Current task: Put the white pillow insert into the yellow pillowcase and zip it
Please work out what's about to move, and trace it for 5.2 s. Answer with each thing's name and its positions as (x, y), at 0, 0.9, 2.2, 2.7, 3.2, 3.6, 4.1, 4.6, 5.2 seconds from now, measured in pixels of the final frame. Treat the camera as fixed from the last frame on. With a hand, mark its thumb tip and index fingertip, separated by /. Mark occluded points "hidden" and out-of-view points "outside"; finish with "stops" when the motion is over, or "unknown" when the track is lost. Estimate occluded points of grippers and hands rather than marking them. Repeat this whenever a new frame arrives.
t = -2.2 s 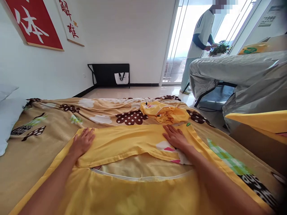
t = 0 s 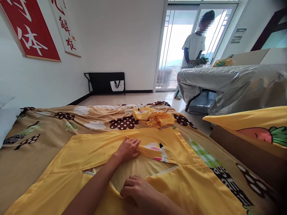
left hand: (140, 153)/(141, 142) (127, 147)/(132, 141) (136, 150)/(137, 141) (129, 145)/(132, 141) (134, 149)/(138, 143) (128, 146)/(132, 141) (114, 151)/(115, 143) (120, 144)/(122, 138) (72, 151)/(74, 144)
right hand: (126, 206)/(123, 203) (134, 169)/(134, 169) (144, 156)/(145, 150) (143, 156)/(144, 150) (143, 158)/(145, 153) (140, 166)/(137, 165) (152, 152)/(151, 158) (129, 147)/(127, 140) (168, 139)/(170, 132)

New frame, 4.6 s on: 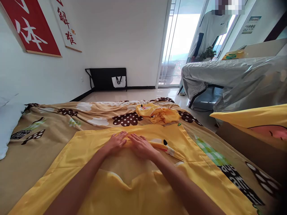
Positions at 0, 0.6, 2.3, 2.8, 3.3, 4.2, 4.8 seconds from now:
yellow pillowcase: (132, 173) (127, 171) hidden hidden hidden hidden hidden
white pillow insert: (5, 100) (5, 100) hidden hidden (164, 128) (186, 133) (191, 170)
left hand: (123, 140)/(126, 135) (76, 147)/(78, 141) unknown
right hand: (133, 144)/(130, 137) (173, 136)/(174, 129) unknown

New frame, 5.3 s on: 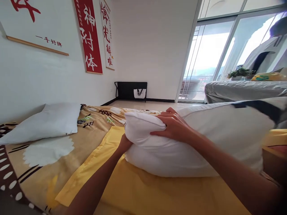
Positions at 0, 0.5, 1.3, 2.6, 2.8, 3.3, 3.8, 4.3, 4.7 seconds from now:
white pillow insert: (197, 140) (206, 151) (221, 146) (231, 160) (218, 160) (208, 156) (212, 159) (221, 164) (217, 162)
right hand: (151, 132)/(151, 123) (156, 144)/(141, 133) (152, 159)/(158, 140) (182, 133)/(182, 129) (174, 135)/(175, 127) (169, 134)/(169, 138) (159, 158)/(161, 134) (165, 153)/(159, 136) (159, 152)/(156, 135)

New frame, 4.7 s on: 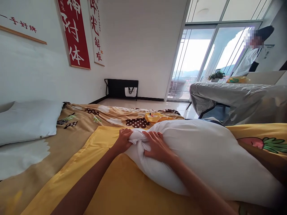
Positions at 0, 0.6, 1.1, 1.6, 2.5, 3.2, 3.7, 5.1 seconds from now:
yellow pillowcase: (126, 182) (126, 182) (138, 184) (117, 180) (127, 173) (110, 176) (104, 162) (113, 174)
white pillow insert: (197, 158) (204, 158) (204, 159) (180, 153) (176, 147) (167, 155) (156, 147) (190, 157)
left hand: (134, 140)/(135, 137) (138, 137)/(136, 139) (130, 165)/(135, 144) (135, 175)/(139, 166) (125, 156)/(125, 161) (120, 141)/(124, 140) (123, 136)/(129, 133) (123, 158)/(123, 160)
right hand: (145, 151)/(143, 134) (144, 145)/(141, 135) (160, 136)/(160, 136) (146, 138)/(146, 138) (148, 118)/(153, 120) (140, 144)/(141, 144) (139, 144)/(138, 143) (134, 145)/(134, 137)

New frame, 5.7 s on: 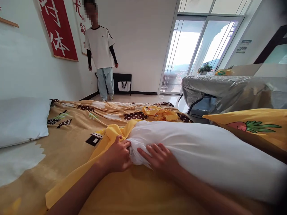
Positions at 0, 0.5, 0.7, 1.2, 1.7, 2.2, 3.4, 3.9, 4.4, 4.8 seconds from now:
yellow pillowcase: (126, 182) (135, 166) (133, 174) (126, 175) (148, 175) (144, 176) (117, 180) (122, 174) (123, 170) (126, 173)
white pillow insert: (204, 155) (211, 128) (212, 143) (214, 152) (220, 140) (226, 156) (173, 153) (176, 149) (186, 152) (198, 160)
left hand: (131, 160)/(127, 160) (142, 135)/(136, 142) (149, 147)/(141, 155) (156, 169)/(148, 171) (172, 154)/(165, 155) (164, 150)/(164, 152) (164, 210)/outside (141, 179)/(142, 185) (161, 188)/(159, 194) (105, 161)/(104, 169)
right hand: (149, 158)/(138, 150) (141, 139)/(138, 137) (146, 156)/(143, 155) (187, 155)/(172, 143) (178, 153)/(167, 151) (168, 165)/(166, 162) (155, 175)/(153, 180) (165, 170)/(164, 179) (162, 179)/(162, 182) (161, 186)/(146, 175)

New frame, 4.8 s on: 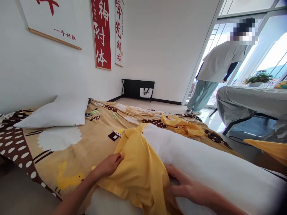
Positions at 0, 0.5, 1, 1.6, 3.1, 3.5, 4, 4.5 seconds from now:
yellow pillowcase: (139, 170) (137, 166) (141, 168) (131, 166) (132, 169) (138, 163) (145, 156) (132, 155)
white pillow insert: (213, 173) (223, 180) (223, 180) (222, 179) (203, 166) stops
left hand: (122, 155)/(120, 162) (131, 157)/(131, 156) (120, 145)/(118, 147) (97, 149)/(94, 157) (123, 178)/(121, 186) (126, 150)/(128, 151) (120, 131)/(119, 136) (111, 143)/(113, 145)
right hand: (171, 192)/(158, 178) (160, 193)/(155, 189) (185, 203)/(172, 184) (164, 159)/(159, 147) (154, 174)/(141, 165) (154, 163)/(147, 155) (190, 172)/(183, 171) (129, 173)/(132, 169)

